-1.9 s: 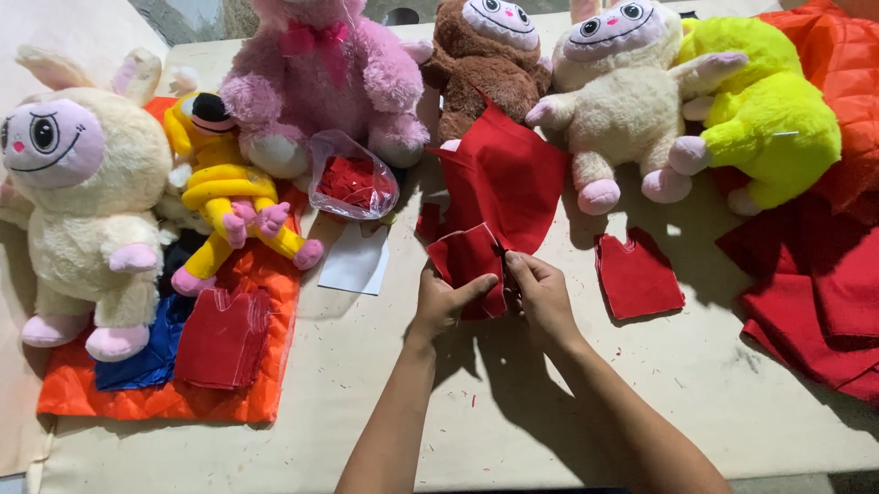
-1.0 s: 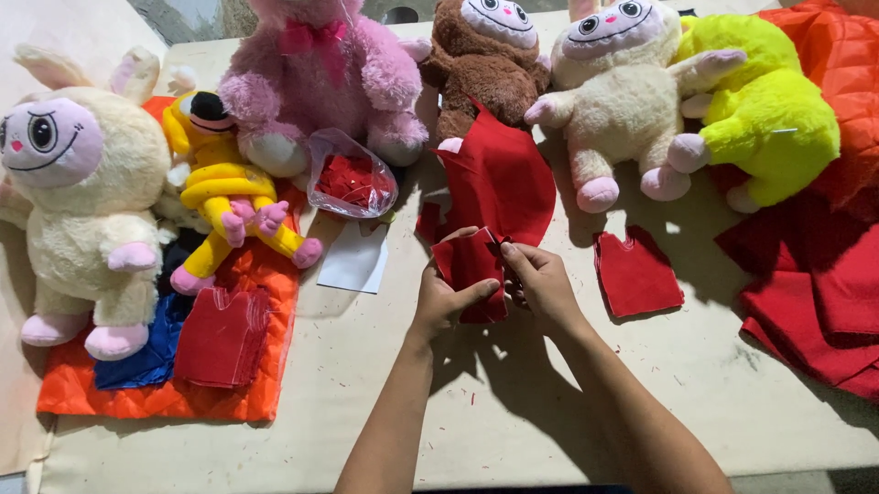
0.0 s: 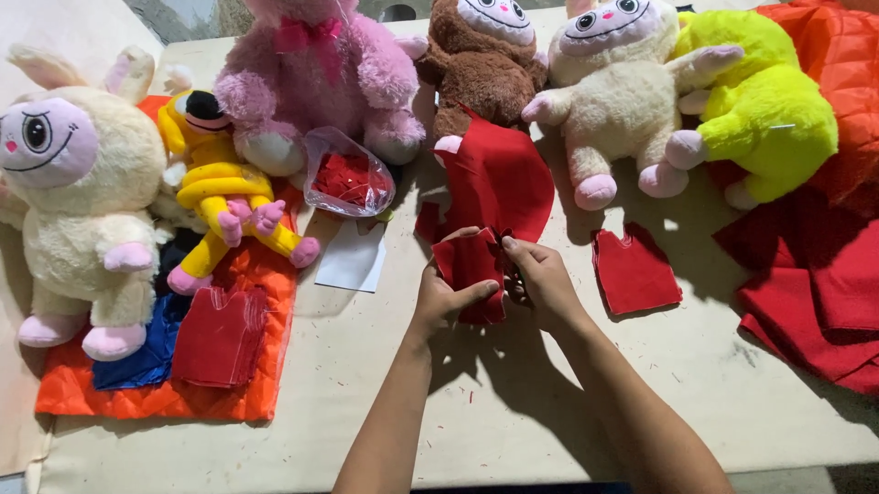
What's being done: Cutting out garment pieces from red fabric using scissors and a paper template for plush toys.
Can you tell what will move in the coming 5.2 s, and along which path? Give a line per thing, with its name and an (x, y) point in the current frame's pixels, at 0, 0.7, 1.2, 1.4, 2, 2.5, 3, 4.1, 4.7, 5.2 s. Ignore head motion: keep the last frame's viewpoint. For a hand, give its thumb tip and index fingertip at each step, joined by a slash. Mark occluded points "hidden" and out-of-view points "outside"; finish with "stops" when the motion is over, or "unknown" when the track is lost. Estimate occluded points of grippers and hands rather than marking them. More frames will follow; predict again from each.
small black thread snips: (504, 251) (503, 250) (506, 245) (512, 248) (528, 247) (523, 254) (538, 243) (505, 258) (511, 259) (513, 256)
small red vest-shaped fabric piece: (470, 269) (470, 271) (463, 260) (466, 262) (476, 264) (496, 298) (482, 255) (455, 249) (459, 246) (462, 246)
left hand: (506, 285)/(478, 225) (506, 289)/(479, 226) (491, 272)/(468, 238) (474, 254)/(472, 250) (402, 241)/(456, 245) (426, 241)/(488, 278) (490, 254)/(489, 266) (482, 260)/(458, 243) (490, 264)/(466, 246) (492, 265)/(464, 244)
right hand: (505, 237)/(508, 266) (502, 240)/(505, 266) (501, 252)/(497, 256) (497, 263)/(498, 260) (507, 251)/(514, 255) (505, 265)/(505, 264) (507, 250)/(521, 261) (517, 252)/(495, 260) stops

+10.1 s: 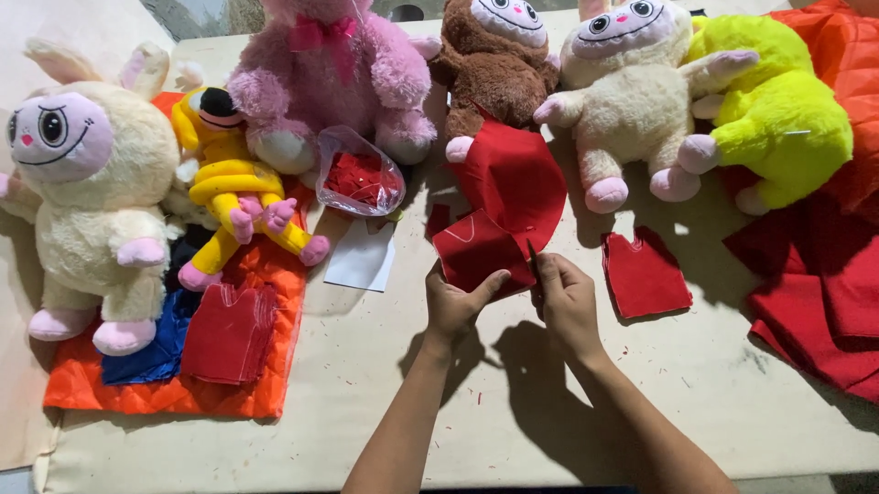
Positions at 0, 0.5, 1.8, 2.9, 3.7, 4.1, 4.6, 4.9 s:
small black thread snips: (533, 261) (532, 259) (548, 227) (548, 244) (537, 235) (506, 244) (503, 259) (505, 263)
small red vest-shaped fabric piece: (482, 254) (482, 254) (487, 232) (472, 246) (476, 241) (462, 240) (458, 244) (461, 251)
left hand: (511, 275)/(484, 251) (510, 275)/(486, 255) (498, 244)/(492, 237) (439, 233)/(445, 220) (481, 236)/(473, 228) (474, 251)/(462, 237) (475, 251)/(465, 239) (492, 244)/(478, 237)
right hand: (548, 254)/(530, 276) (519, 270)/(517, 271) (518, 233)/(531, 239) (538, 235)/(528, 229) (517, 234)/(511, 239) (509, 235)/(494, 269) (505, 261)/(492, 257) (511, 263)/(500, 260)

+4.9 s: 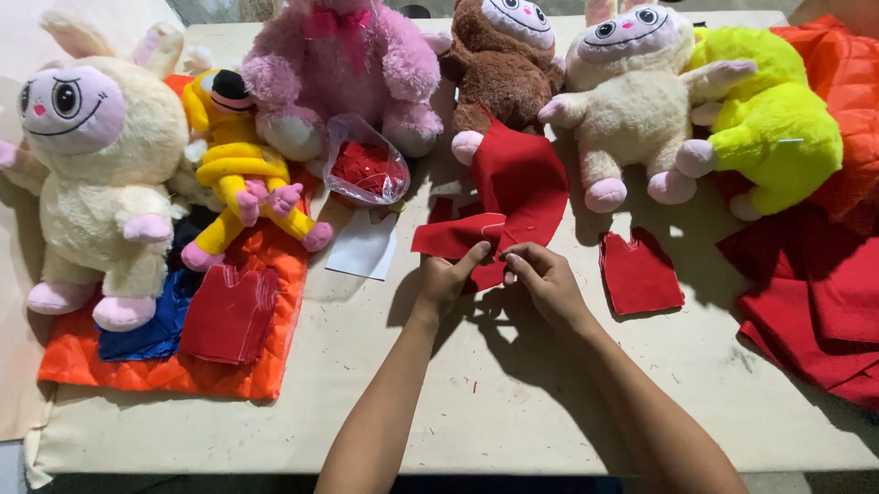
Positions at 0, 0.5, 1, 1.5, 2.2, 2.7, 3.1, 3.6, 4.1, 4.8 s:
small black thread snips: (505, 257) (507, 259) (509, 257) (510, 259) (513, 259) (514, 259) (511, 256) (544, 246) (549, 245) (503, 258)
small red vest-shaped fabric piece: (463, 243) (468, 242) (468, 240) (473, 239) (473, 242) (477, 242) (477, 241) (480, 246) (496, 236) (474, 218)
left hand: (494, 237)/(481, 230) (509, 255)/(490, 245) (502, 251)/(489, 246) (506, 261)/(494, 250) (499, 252)/(490, 242) (503, 261)/(489, 241) (503, 248)/(497, 235) (487, 271)/(486, 258) (500, 259)/(499, 241) (479, 242)/(473, 217)
right hand: (512, 256)/(501, 253) (514, 257)/(501, 258) (516, 261)/(505, 265) (515, 260)/(502, 262) (519, 258)/(505, 262) (519, 256)/(507, 260) (520, 254)/(505, 261) (526, 250)/(524, 249) (521, 251)/(527, 251) (515, 260)/(497, 260)

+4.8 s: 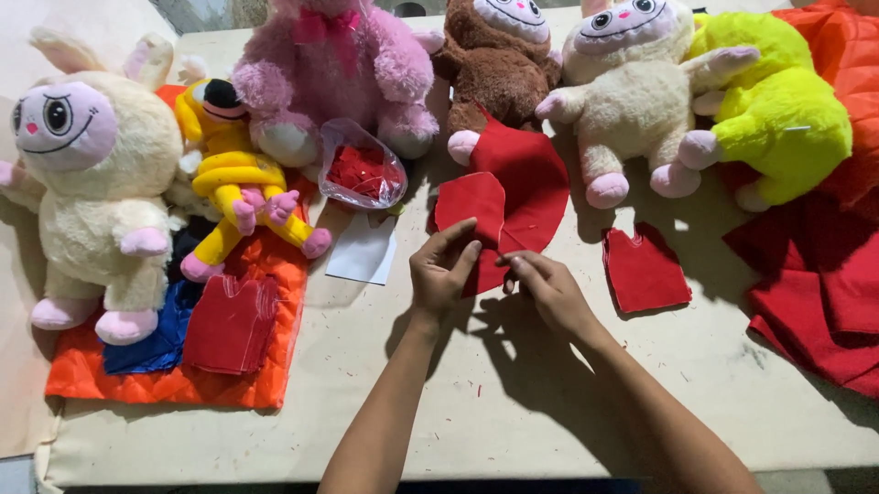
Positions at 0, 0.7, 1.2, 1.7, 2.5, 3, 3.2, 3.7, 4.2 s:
small black thread snips: (504, 259) (512, 266) (514, 268) (514, 267) (508, 275) (522, 264) (527, 259) (540, 247) (577, 237)
small red vest-shaped fabric piece: (472, 220) (482, 221) (492, 225) (497, 227) (502, 241) (513, 252) (514, 253) (508, 246) (546, 236)
left hand: (479, 244)/(472, 219) (500, 254)/(493, 222) (509, 262)/(499, 225) (508, 268)/(498, 228) (498, 288)/(502, 247) (494, 301)/(505, 262) (495, 307)/(506, 262) (491, 290)/(495, 241) (406, 185)/(403, 179)
right hand: (516, 261)/(497, 262) (517, 259)/(504, 276) (519, 257)/(510, 278) (520, 256)/(512, 280) (509, 268)/(513, 295) (507, 280)/(516, 303) (504, 282)/(512, 301) (540, 243)/(534, 263) (542, 235)/(556, 243)

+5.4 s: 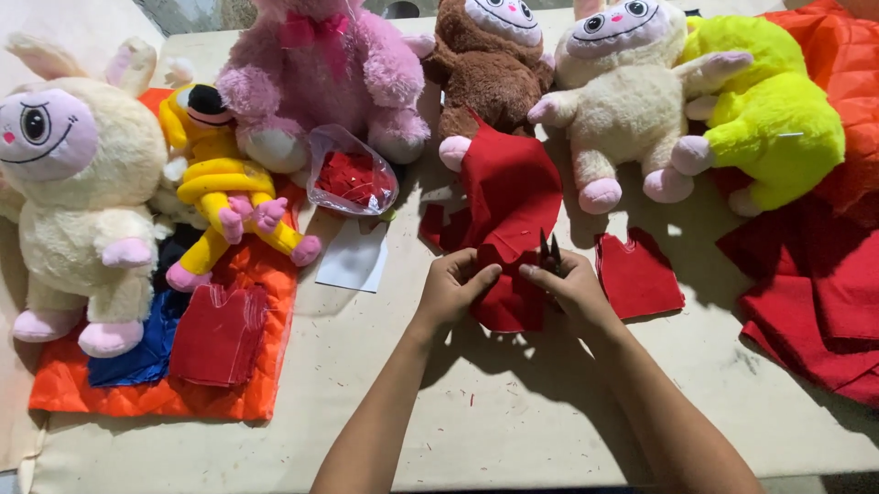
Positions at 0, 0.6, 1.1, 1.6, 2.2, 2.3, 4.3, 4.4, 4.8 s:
small black thread snips: (549, 252) (637, 229) (667, 248) (664, 247) (631, 246) (581, 262) (579, 260) (588, 259) (579, 272)
small red vest-shaped fabric piece: (510, 284) (574, 276) (629, 282) (632, 284) (650, 285) stops
large red fabric remnant: (510, 188) (510, 188) (510, 188) (510, 188) (507, 216) (507, 219) (502, 324) (505, 316) (490, 315)
left hand: (501, 268)/(498, 269) (492, 260)/(496, 257) (482, 254)/(487, 251) (483, 255)/(488, 253) (483, 261)/(464, 239) (453, 258)/(459, 241) (439, 307)/(433, 273) (475, 248)/(474, 256) (412, 262)/(461, 261)
right hand: (516, 269)/(523, 269) (608, 218)/(609, 218) (647, 255)/(654, 239) (642, 247)/(652, 259) (622, 246)/(632, 235) (577, 263)/(573, 244) (543, 275)/(540, 252) (545, 274)/(545, 243) (549, 290)/(544, 280)

